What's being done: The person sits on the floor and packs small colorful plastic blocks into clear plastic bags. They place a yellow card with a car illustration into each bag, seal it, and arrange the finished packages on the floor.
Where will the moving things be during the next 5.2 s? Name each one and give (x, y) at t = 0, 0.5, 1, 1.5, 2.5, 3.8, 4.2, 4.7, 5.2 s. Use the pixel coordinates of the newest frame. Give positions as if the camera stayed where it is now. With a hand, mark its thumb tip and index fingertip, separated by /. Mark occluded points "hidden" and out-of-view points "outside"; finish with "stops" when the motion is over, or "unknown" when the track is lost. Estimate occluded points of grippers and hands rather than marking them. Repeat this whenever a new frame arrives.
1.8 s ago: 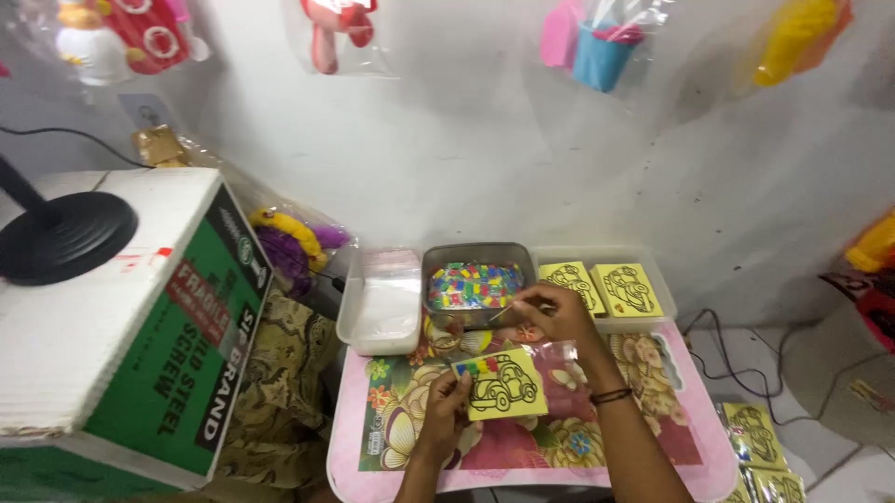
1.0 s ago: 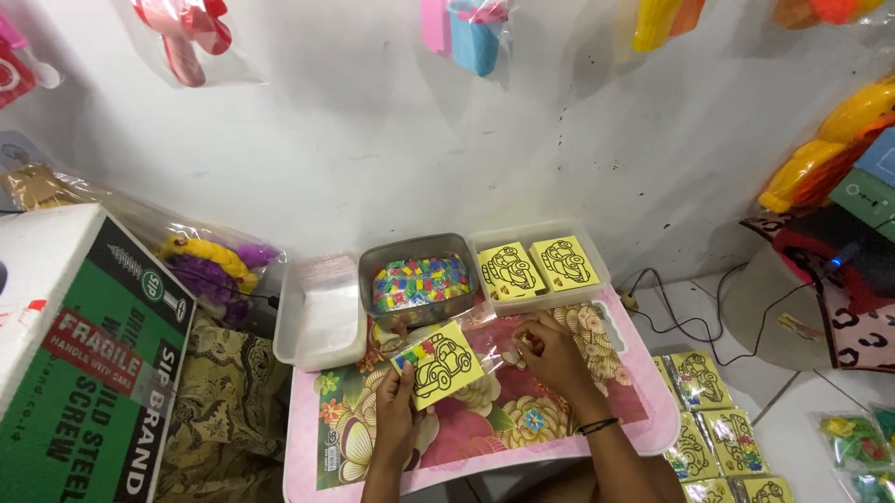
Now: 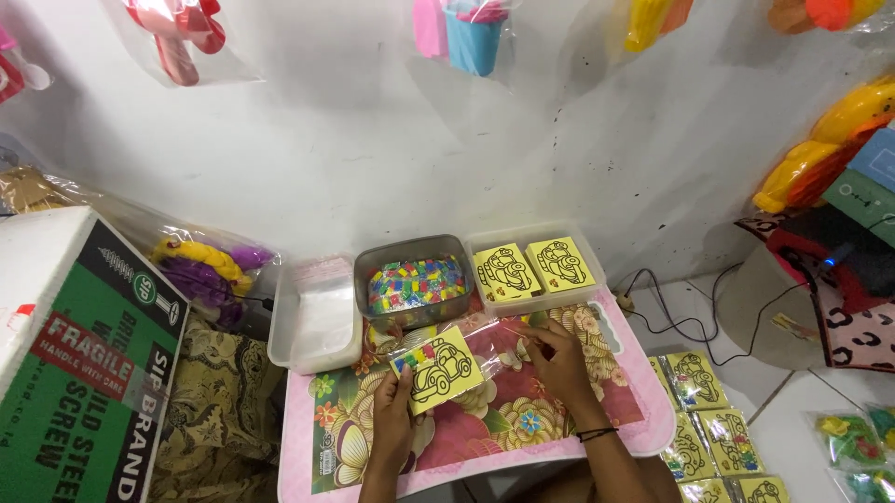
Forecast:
small thin stick: (520, 333) (529, 338) (518, 345) hidden hidden (512, 336) (513, 349) stops
right hand: (525, 342)/(515, 323) (528, 345)/(524, 342) (518, 345)/(518, 342) (520, 349)/(518, 348) (521, 346)/(519, 347) (533, 347)/(512, 331) (519, 354)/(512, 344) (518, 361)/(513, 349) (516, 362)/(508, 355)

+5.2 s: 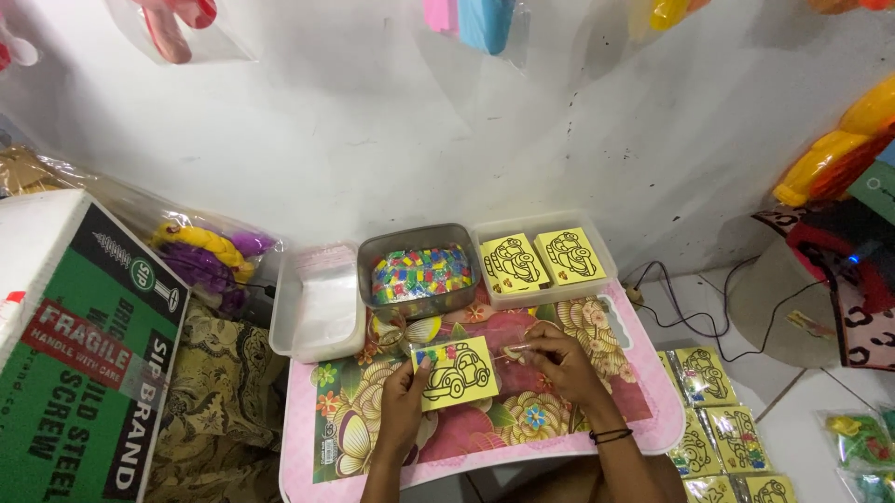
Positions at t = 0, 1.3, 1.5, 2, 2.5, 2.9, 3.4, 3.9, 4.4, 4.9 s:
clear bag with yellow car card and colorful pieces: (457, 372) (456, 372) (457, 373) (454, 369) (457, 370) (457, 368) (467, 354) (488, 376) (484, 382) (480, 385)
small thin stick: (515, 348) (478, 360) hidden hidden hidden hidden hidden hidden hidden hidden
left hand: (429, 361)/(441, 369) (428, 361)/(440, 372) (429, 361)/(441, 370) (427, 359)/(438, 369) (427, 359)/(436, 374) (428, 359)/(435, 374) (438, 367)/(447, 377) (439, 363)/(442, 345) (453, 357)/(451, 335) (449, 359)/(455, 352)
right hand: (522, 355)/(515, 347) (480, 368)/(478, 360) (475, 372)/(472, 365) (500, 346)/(485, 360) (508, 344)/(475, 363) (533, 329)/(505, 335) (509, 344)/(541, 304) (514, 339)/(532, 304) (502, 344)/(505, 315) (497, 350)/(489, 339)

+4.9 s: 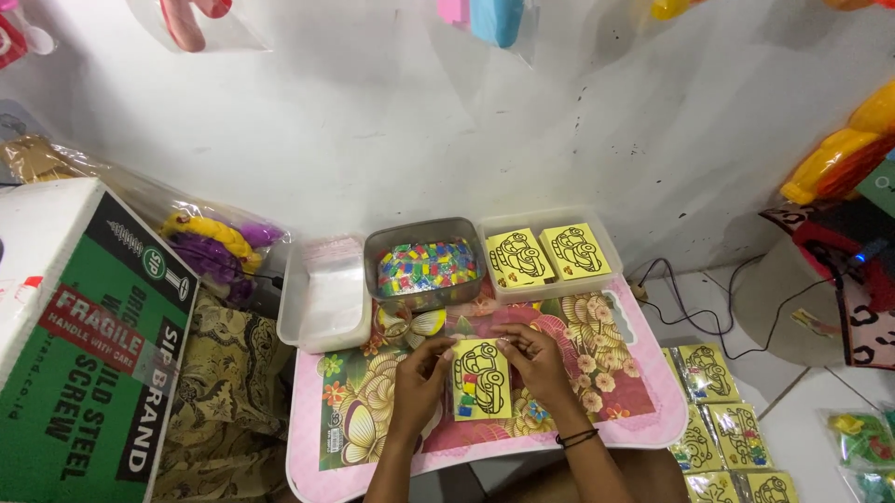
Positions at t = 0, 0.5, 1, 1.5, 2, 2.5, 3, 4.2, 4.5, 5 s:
left hand: (451, 351)/(457, 345) (451, 354)/(450, 332) (446, 351)/(449, 344) (446, 350)/(451, 355) (444, 349)/(446, 343) (472, 365)/(472, 358) (471, 364)/(470, 355) (470, 369)/(471, 356) stops
right hand: (499, 344)/(491, 332) (499, 341)/(492, 330) (499, 341)/(495, 345) (503, 342)/(500, 343) (498, 344)/(498, 325) (496, 343)/(489, 324) (487, 357)/(484, 352) (488, 377)/(484, 363) (480, 378)/(474, 358) (488, 375)/(477, 357)

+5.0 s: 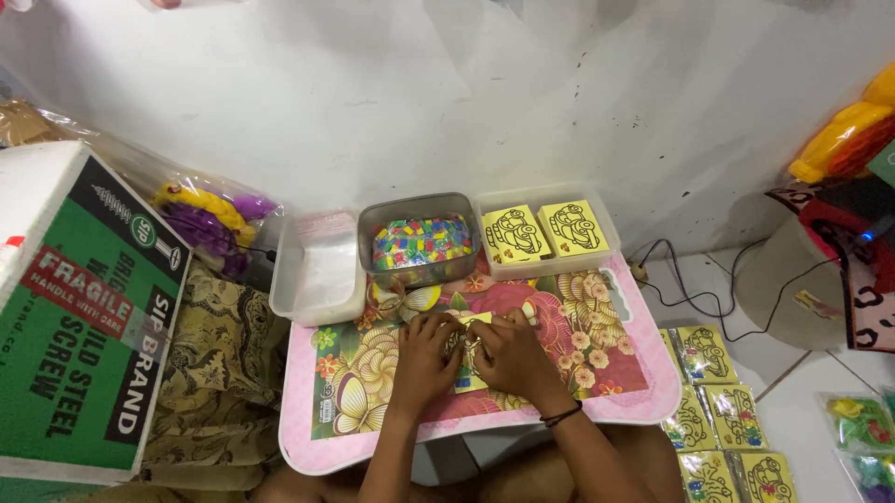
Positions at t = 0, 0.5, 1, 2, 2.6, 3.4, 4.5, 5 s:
right hand: (481, 350)/(470, 333) (481, 350)/(476, 336) (476, 355)/(475, 337) (487, 357)/(477, 334) (486, 367)/(466, 337) (489, 368)/(465, 334) (492, 347)/(475, 324) (495, 346)/(473, 324)

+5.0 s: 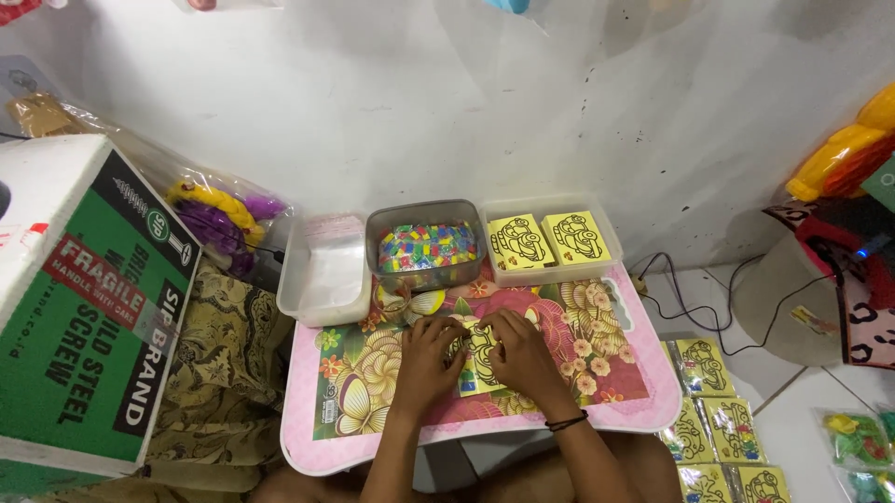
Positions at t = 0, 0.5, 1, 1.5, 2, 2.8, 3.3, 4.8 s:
left hand: (464, 353)/(470, 338) (464, 351)/(470, 337) (465, 351)/(471, 338) (461, 349)/(469, 334) (458, 337)/(457, 311) (451, 333)/(455, 334) (448, 330)/(454, 324) (458, 329)/(458, 312)
right hand: (498, 350)/(478, 329) (495, 355)/(477, 330) (503, 338)/(489, 317) (505, 331)/(499, 319) (505, 324)/(501, 323) (505, 323)/(503, 312) (498, 327)/(502, 308) (498, 327)/(503, 312)

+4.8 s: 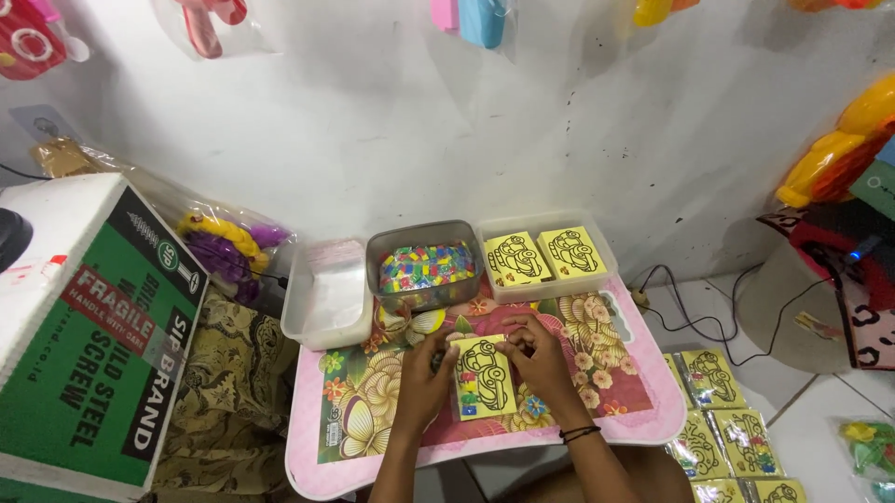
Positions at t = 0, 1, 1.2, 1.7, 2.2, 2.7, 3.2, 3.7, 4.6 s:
clear bag with yellow car card and colorful pieces: (482, 377) (483, 374) (482, 373) (494, 364) (578, 371) (757, 393) (792, 471) outside outside
left hand: (457, 346)/(457, 330) (455, 349)/(451, 337) (455, 349)/(451, 338) (443, 348)/(445, 338) (445, 350)/(450, 344) (445, 349)/(447, 341) (446, 346)/(446, 339) stops
right hand: (497, 344)/(501, 329) (493, 344)/(505, 351) (494, 345)/(499, 346) (514, 338)/(524, 328) (598, 345)/(607, 332) (794, 372)/(801, 362) (816, 447)/(827, 439) outside outside

